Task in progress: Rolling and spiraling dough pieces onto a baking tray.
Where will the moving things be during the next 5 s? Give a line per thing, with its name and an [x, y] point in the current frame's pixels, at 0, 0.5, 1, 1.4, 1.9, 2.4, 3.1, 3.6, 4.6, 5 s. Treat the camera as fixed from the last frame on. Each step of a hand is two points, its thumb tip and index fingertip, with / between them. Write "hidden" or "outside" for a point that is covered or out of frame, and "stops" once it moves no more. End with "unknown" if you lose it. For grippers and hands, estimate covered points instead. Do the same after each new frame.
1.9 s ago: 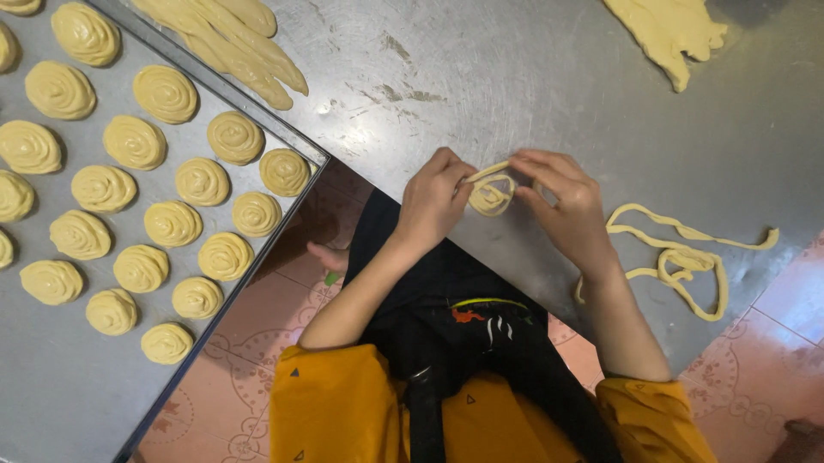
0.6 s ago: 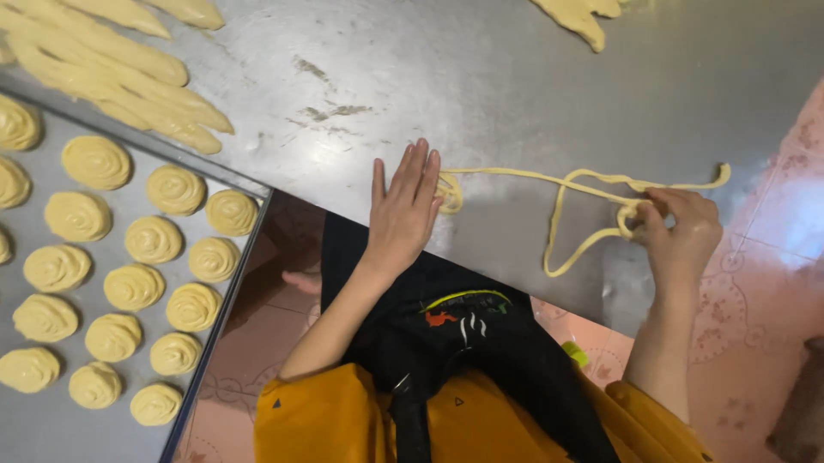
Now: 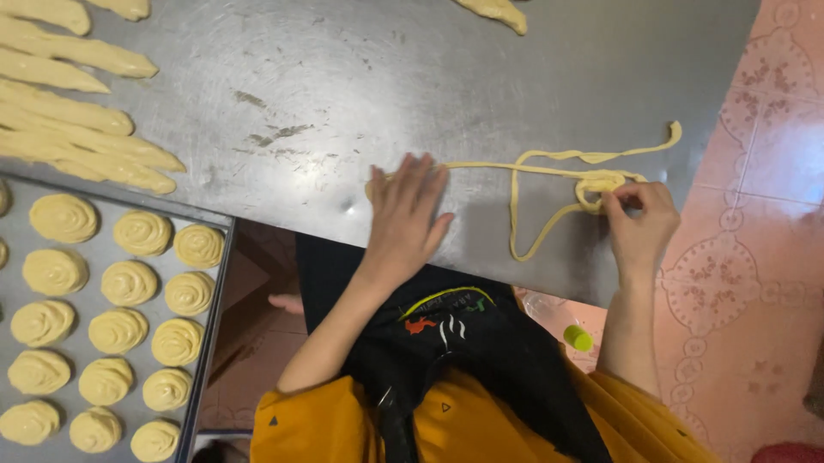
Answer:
dough strand coiled into a spiral bun: [451, 168] [384, 191] [373, 210] [364, 209] [375, 201] [377, 198] [382, 197] [381, 201] [389, 202] [398, 202]
left hand: [453, 217]/[442, 166] [479, 246]/[476, 234] [378, 258]/[373, 255] [450, 191]/[449, 179] [345, 196]/[344, 184] [429, 253]/[440, 225] [435, 239]/[447, 210] [365, 231]/[365, 225] [358, 200]/[353, 173] [370, 191]/[365, 165]
right hand: [609, 193]/[619, 196] [681, 232]/[657, 238] [584, 213]/[583, 197] [632, 246]/[624, 231] [451, 157]/[454, 152] [472, 260]/[455, 235] [749, 280]/[727, 290] [601, 196]/[619, 178] [406, 176]/[387, 163] [657, 163]/[658, 135]

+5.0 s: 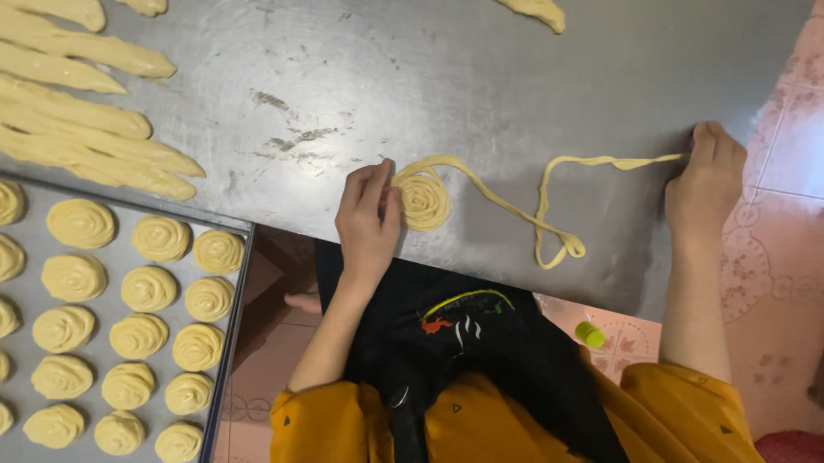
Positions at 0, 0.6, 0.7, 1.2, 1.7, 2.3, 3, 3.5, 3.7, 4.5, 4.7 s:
dough strand coiled into a spiral bun: [422, 199] [417, 195] [416, 194] [416, 196] [385, 207] [400, 199] [402, 196] [397, 195] [421, 196] [419, 202] [409, 207]
left hand: [395, 190]/[390, 163] [568, 254]/[587, 234] [550, 238]/[568, 216] [446, 216]/[474, 185] [399, 219]/[446, 173] [444, 221]/[466, 194] [492, 272]/[518, 243] [411, 231]/[476, 183] [406, 230]/[463, 181] [437, 229]/[462, 189] [451, 273]/[461, 203]
right hand: [698, 166]/[702, 136] [594, 237]/[603, 239] [569, 236]/[577, 239] [538, 245]/[526, 227] [459, 245]/[453, 204] [455, 189]/[455, 182] [742, 267]/[731, 265] [488, 267]/[469, 222] [513, 251]/[503, 211] [506, 199]/[506, 196] [462, 198]/[470, 196]

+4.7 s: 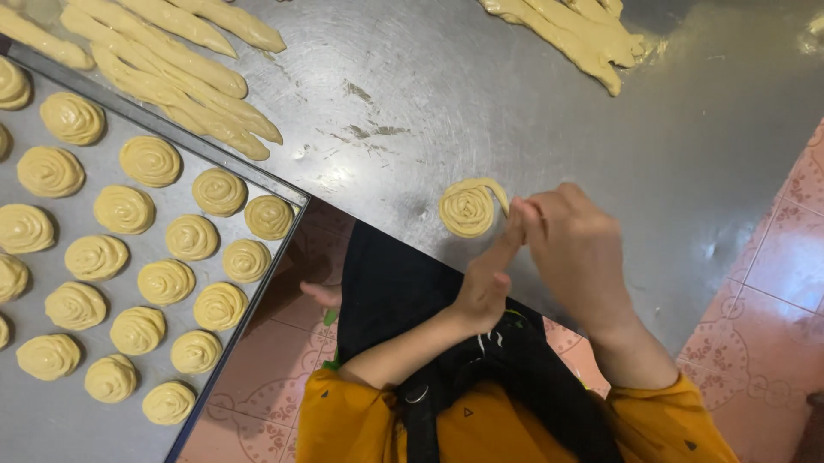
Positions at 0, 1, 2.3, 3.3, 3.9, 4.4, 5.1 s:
dough strand coiled into a spiral bun: [469, 207] [457, 201] [474, 208] [439, 223] [89, 422] [140, 421] [164, 452]
long yellow dough strip: [556, 39] [556, 39] [556, 39] hidden hidden hidden outside
left hand: [500, 274]/[513, 215] [426, 223]/[467, 195] [473, 215]/[479, 160] [432, 245]/[460, 238] [152, 381]/[131, 365] [167, 403]/[135, 394] [209, 326]/[157, 296]
right hand: [523, 207]/[530, 207] [445, 243]/[447, 211] [478, 215]/[484, 201] [455, 219]/[464, 205] [502, 182]/[501, 171] [501, 185]/[497, 175] [594, 63]/[612, 58]

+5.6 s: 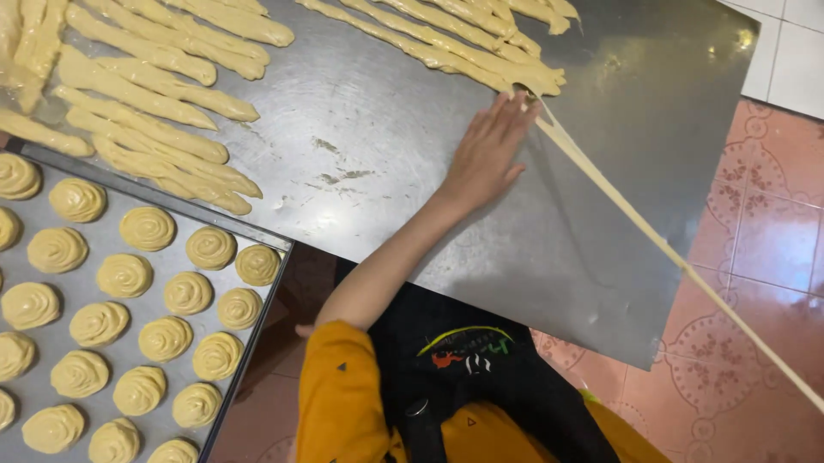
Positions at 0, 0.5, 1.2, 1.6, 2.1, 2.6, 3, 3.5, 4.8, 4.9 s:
long yellow dough strip: [566, 144] [386, 270] [285, 209] [390, 274] [467, 260] [363, 221] [344, 241] [534, 174] [497, 261] [490, 278]
left hand: [523, 166]/[534, 104] [343, 271]/[350, 275] [251, 268]/[278, 212] [364, 376]/[422, 320] [450, 263]/[449, 252] [335, 219]/[333, 214] [283, 257]/[283, 252] [443, 161]/[466, 129] [446, 241]/[422, 235] [409, 242]/[404, 244]

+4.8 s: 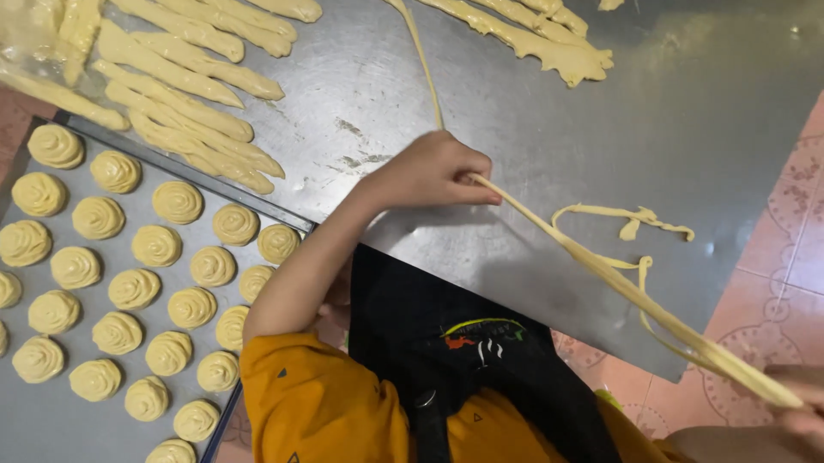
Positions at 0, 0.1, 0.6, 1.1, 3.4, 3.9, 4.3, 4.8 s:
long yellow dough strip: [547, 229] [536, 243] [482, 242] [553, 288] [462, 251] [454, 239] [458, 243] [477, 218]
left hand: [493, 203]/[468, 195] [453, 202]/[447, 204] [345, 221]/[332, 225] [530, 292]/[536, 270] [455, 233]/[464, 217] [447, 229]/[452, 207] [445, 270]/[446, 264] [457, 260]/[468, 235]
right hand: [758, 414]/[732, 385] [755, 357]/[735, 359] [654, 289]/[649, 292] [584, 337]/[576, 324] outside/[683, 450] [533, 262]/[541, 260] [470, 289]/[481, 284] [544, 290]/[545, 282]

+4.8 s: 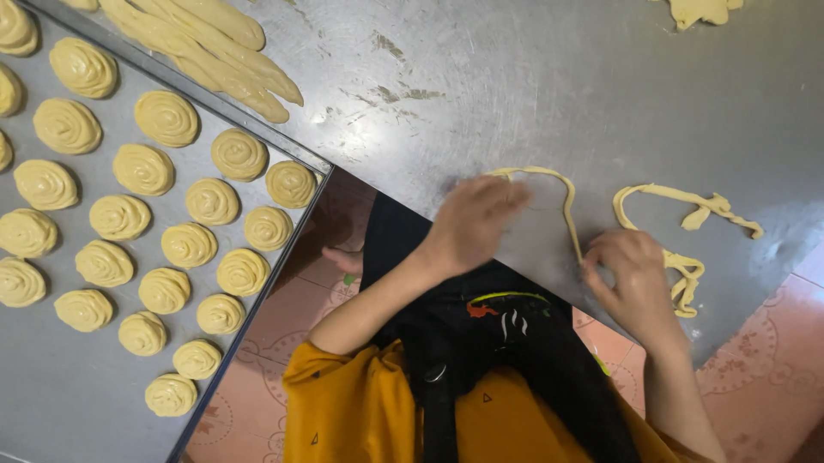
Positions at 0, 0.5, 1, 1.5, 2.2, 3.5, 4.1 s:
long yellow dough strip: [534, 171] [495, 192] [498, 189] [493, 191] [484, 190] [491, 189] [513, 182]
left hand: [503, 219]/[528, 195] [478, 172]/[486, 155] [528, 283]/[566, 271] [479, 171]/[481, 129] [464, 195]/[471, 185] [475, 182]/[483, 158] [685, 258]/[730, 203]
right hand: [588, 264]/[592, 256] [517, 195]/[515, 181] [573, 311]/[573, 303] [549, 196]/[554, 175] [498, 201]/[492, 183] [725, 216]/[735, 187] [704, 253]/[724, 234]

